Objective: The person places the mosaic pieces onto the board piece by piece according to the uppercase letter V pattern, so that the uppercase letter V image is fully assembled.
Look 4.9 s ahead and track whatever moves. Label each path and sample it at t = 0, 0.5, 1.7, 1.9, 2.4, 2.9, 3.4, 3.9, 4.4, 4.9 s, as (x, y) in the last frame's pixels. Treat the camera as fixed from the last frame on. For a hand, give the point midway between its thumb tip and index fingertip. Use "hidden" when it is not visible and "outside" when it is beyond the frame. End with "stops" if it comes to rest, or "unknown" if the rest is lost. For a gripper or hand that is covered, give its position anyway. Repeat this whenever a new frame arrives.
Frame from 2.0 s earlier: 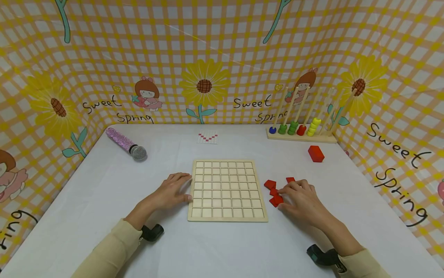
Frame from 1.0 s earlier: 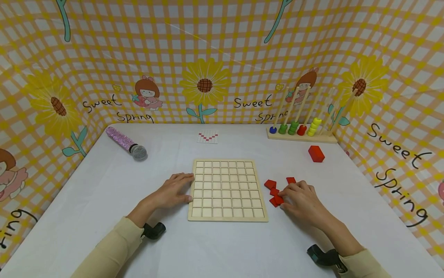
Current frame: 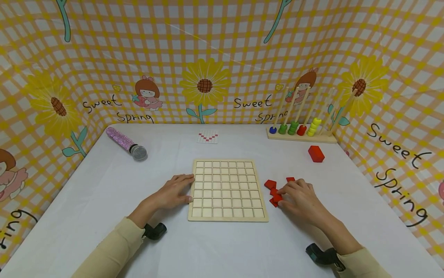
red square mosaic tile: (277, 198) (269, 196) (241, 198) (238, 199) (230, 202) stops
right hand: (289, 198) (280, 196) (252, 198) (249, 199) (243, 201) (240, 203) (239, 203) (239, 202) (241, 200) (251, 194)

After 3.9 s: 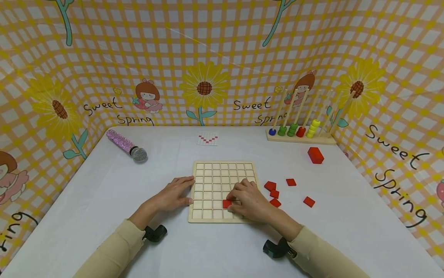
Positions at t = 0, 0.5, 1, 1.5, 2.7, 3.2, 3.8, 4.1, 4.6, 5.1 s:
right hand: (239, 203) (241, 201) (251, 195) (262, 191) (277, 185) (279, 185) stops

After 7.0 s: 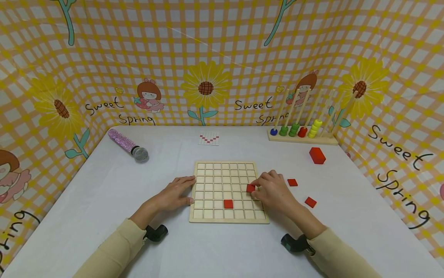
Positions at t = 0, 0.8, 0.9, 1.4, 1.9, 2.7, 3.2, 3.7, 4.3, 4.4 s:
red square mosaic tile: (250, 188) (237, 191) (235, 191) (229, 193) (224, 193) (218, 195) stops
right hand: (263, 188) (249, 192) (247, 192) (241, 193) (237, 193) (231, 194) stops

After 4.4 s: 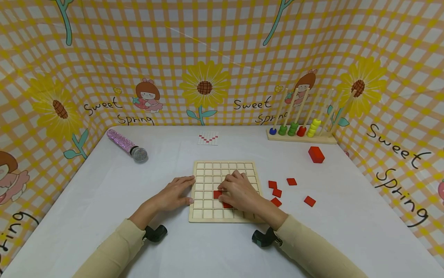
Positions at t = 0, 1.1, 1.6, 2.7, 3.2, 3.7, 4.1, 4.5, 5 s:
right hand: (231, 193) (252, 193) (263, 194) (277, 201) (282, 202) (287, 202) (289, 203) stops

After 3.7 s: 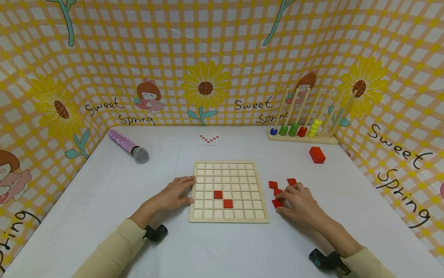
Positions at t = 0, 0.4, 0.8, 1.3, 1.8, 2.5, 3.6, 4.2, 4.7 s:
red square mosaic tile: (277, 203) (278, 204) (278, 204) (278, 205) (277, 203) (266, 200) (242, 195) (231, 191) (222, 189)
right hand: (287, 203) (290, 203) (292, 204) (291, 204) (290, 203) (279, 199) (255, 195) (244, 192) (235, 191)

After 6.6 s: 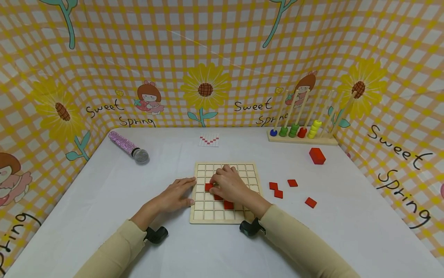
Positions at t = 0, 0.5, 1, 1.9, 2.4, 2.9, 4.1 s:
right hand: (223, 187) (223, 187) (223, 187) (226, 184) (235, 185) (248, 188) (276, 190)

